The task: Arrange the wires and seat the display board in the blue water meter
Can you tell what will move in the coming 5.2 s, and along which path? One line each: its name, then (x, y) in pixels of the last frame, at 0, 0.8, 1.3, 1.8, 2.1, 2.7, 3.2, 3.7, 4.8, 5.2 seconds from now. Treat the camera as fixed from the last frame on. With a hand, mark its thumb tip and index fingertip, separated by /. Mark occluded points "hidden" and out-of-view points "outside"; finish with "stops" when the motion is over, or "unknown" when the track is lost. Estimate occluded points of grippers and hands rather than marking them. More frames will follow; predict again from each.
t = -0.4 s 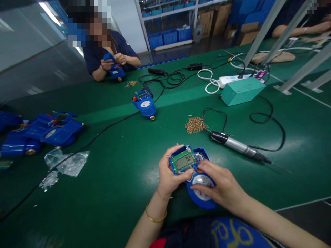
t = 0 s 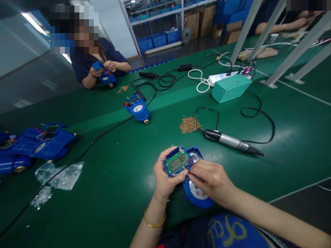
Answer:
thin red and black wires: (190, 163) (188, 162) (191, 168) (190, 167) (190, 167) (189, 167) (190, 168) (191, 166) (194, 170) (196, 168)
left hand: (187, 171)/(174, 149) (186, 174)/(174, 150) (187, 177)/(176, 152) (187, 177)/(176, 152) (187, 178)/(176, 152) (187, 179)/(177, 153) (187, 179)/(176, 152) (189, 175)/(176, 151) (192, 178)/(182, 152) (194, 173)/(185, 149)
right hand: (189, 174)/(190, 179) (195, 165)/(191, 174) (196, 163)/(188, 169) (196, 171)/(187, 162) (192, 167)/(190, 170) (188, 162)/(190, 168) (190, 165)/(188, 173) (188, 186)/(188, 178) (195, 167)/(199, 179) (196, 165)/(201, 176)

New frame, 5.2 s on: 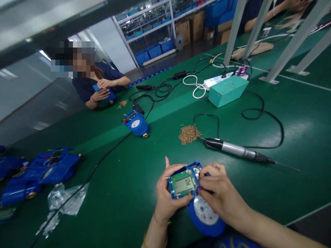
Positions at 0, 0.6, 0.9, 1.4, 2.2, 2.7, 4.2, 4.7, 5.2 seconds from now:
green LCD display board in blue frame: (183, 184) (180, 182) (182, 184) (185, 182) (189, 179) (189, 181) (189, 182) (191, 182) (193, 180)
thin red and black wires: (198, 188) (194, 188) (196, 191) (198, 185) (205, 181) (204, 183) (201, 187) hidden hidden
left hand: (195, 197)/(183, 168) (192, 198)/(180, 170) (195, 196)/(181, 171) (197, 192)/(182, 168) (202, 192)/(187, 168) (203, 194)/(187, 169) (203, 195)/(187, 169) (199, 215)/(186, 169) (201, 204)/(188, 168)
right hand: (198, 185)/(204, 198) (194, 185)/(198, 198) (198, 186)/(202, 199) (196, 185)/(198, 199) (200, 181)/(194, 185) (208, 185)/(210, 183) (200, 188)/(199, 167) (202, 184)/(202, 163) (202, 183)/(203, 161)

